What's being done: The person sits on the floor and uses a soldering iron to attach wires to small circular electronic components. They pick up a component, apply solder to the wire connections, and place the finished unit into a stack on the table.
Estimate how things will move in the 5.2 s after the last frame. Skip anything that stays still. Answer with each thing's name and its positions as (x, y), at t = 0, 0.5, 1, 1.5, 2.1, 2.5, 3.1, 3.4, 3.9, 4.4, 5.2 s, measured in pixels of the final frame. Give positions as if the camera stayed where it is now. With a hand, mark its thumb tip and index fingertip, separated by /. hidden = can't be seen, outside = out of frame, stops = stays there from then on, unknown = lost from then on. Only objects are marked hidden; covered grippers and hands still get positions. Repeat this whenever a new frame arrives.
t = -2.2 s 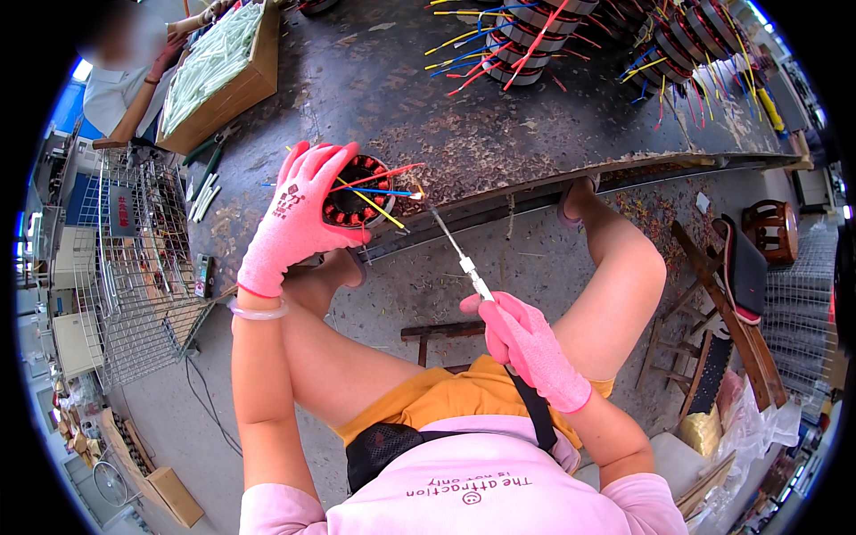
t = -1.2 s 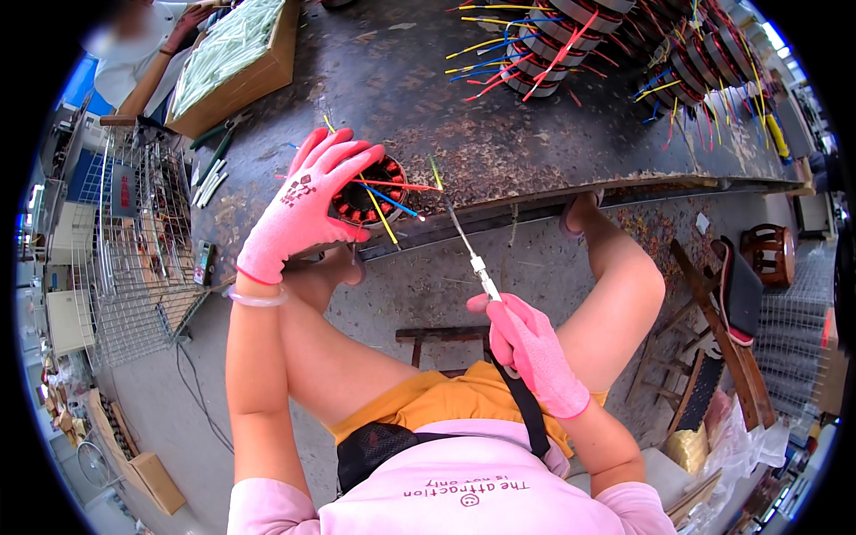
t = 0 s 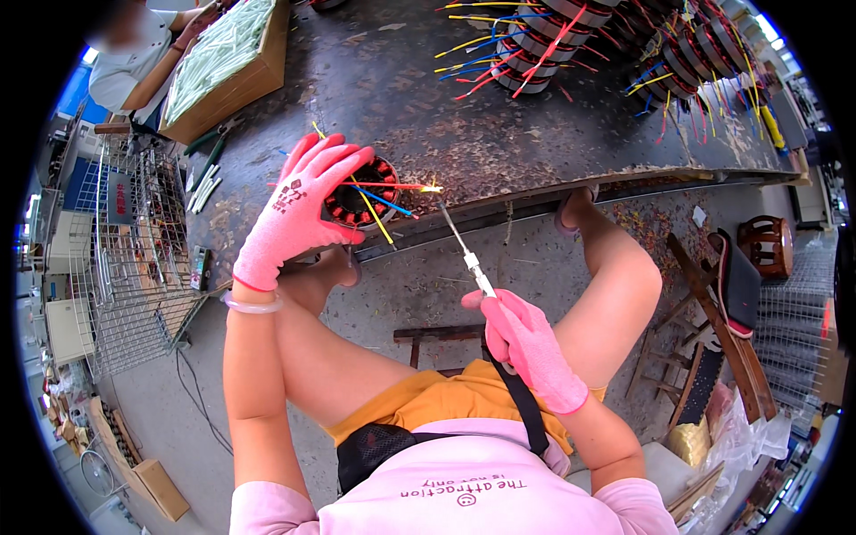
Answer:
slim gas soldering torch with white handle: (473, 265) (473, 264) (475, 266) (474, 265) (473, 264) (474, 263) (478, 269) (473, 275) (470, 269) (499, 247) (487, 267)
right hand: (488, 302)/(469, 307) (488, 303)/(469, 307) (490, 301)/(469, 306) (488, 303)/(470, 309) (490, 297)/(469, 304) (490, 301)/(469, 307) (492, 302)/(470, 307) (489, 313)/(470, 317) (484, 306)/(465, 311) (517, 282)/(492, 289) (500, 309)/(476, 303)

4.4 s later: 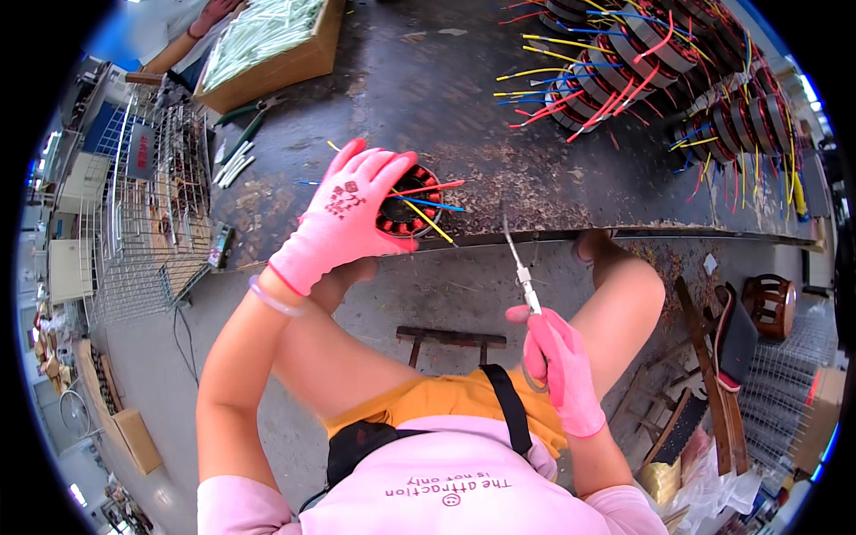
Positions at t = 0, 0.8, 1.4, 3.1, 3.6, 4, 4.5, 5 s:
slim gas soldering torch with white handle: (524, 278) (512, 298) (543, 281) (506, 304) (511, 302) (518, 298) (525, 303) (525, 301)
small green lighter: (221, 246) (221, 246) (221, 246) (434, 212) (323, 187) (226, 232) (222, 237) (217, 243)
left hand: (403, 240)/(415, 155) (409, 230)/(418, 144) (335, 191)/(321, 141) (449, 228)/(433, 199) (305, 182)/(316, 171) (212, 226)/(206, 233) (240, 196)/(215, 178) (386, 235)/(400, 142)
right hand: (536, 316)/(511, 316) (518, 340)/(494, 328) (555, 319)/(527, 319) (522, 346)/(492, 344) (527, 345)/(498, 340) (535, 339)/(507, 335) (541, 346)/(513, 337) (536, 344)/(512, 339)

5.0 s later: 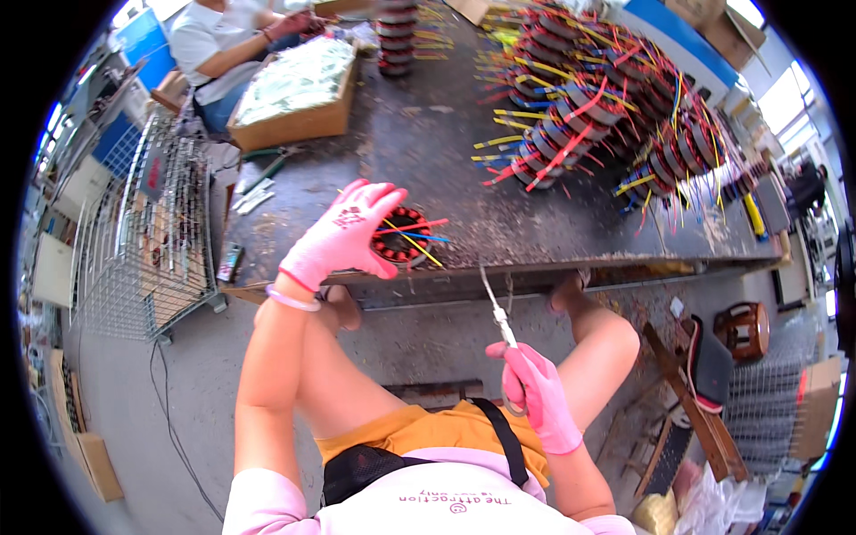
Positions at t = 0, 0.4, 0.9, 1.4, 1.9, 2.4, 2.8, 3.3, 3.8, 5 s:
slim gas soldering torch with white handle: (502, 318) (490, 318) (479, 321) (476, 320) (475, 322) (475, 322) (474, 321) (473, 320) (474, 320) (546, 318)
round motor stator with colored leads: (400, 235) (403, 238) (401, 241) (401, 241) (402, 241) (402, 240) (402, 240) (401, 239) (401, 239) (394, 188)
left hand: (386, 268)/(404, 192) (395, 268)/(413, 201) (387, 273)/(415, 206) (384, 274)/(417, 207) (386, 271)/(418, 207) (386, 270)/(418, 207) (386, 269)/(418, 207) (383, 269)/(416, 207) (383, 270)/(415, 207) (397, 219)/(384, 156)
right hand: (513, 352)/(492, 355) (501, 347)/(482, 352) (490, 348)/(472, 353) (488, 349)/(469, 353) (487, 350)/(468, 356) (487, 352)/(468, 358) (487, 353)/(468, 359) (485, 351)/(466, 358) (485, 350)/(465, 355) (556, 347)/(529, 350)

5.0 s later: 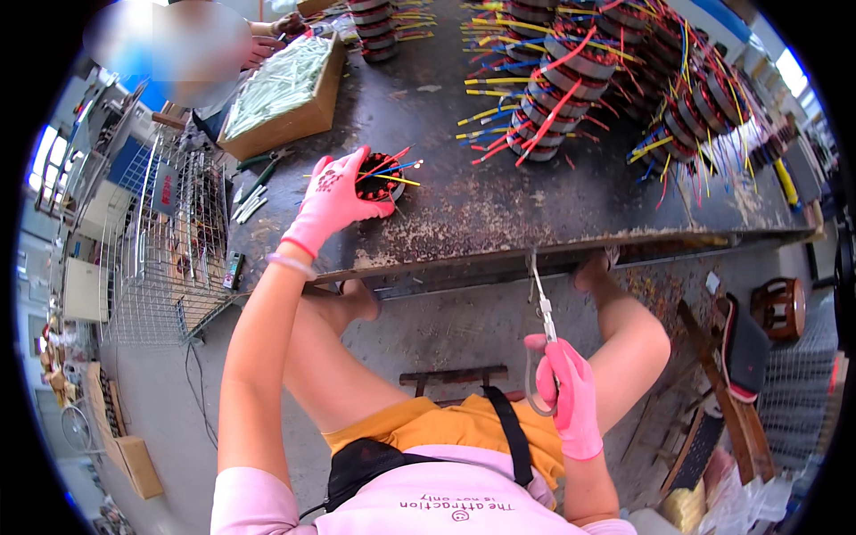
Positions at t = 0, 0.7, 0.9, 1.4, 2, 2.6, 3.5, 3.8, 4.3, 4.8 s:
slim gas soldering torch with white handle: (546, 310) (620, 297) (632, 293) (629, 307) (596, 310) (591, 311) (583, 311) (577, 312) (557, 316) (499, 328)
round motor stator with colored leads: (379, 181) (385, 127) stops
round motor stator with colored leads: (583, 53) (583, 53) (584, 68) (435, 191) (374, 226) stops
left hand: (386, 212)/(366, 149) (454, 20)/(429, 7) (614, 77)/(560, 2) (422, 237)/(473, 149) (332, 253)/(343, 256) (364, 249)/(369, 277) (377, 275)/(359, 282) (357, 248)/(364, 270) (351, 264)/(341, 207) (394, 252)/(382, 190)
right hand: (556, 344)/(529, 346) (622, 332)/(595, 328) (635, 330)/(606, 324) (629, 343)/(601, 336) (602, 345)/(573, 343) unknown

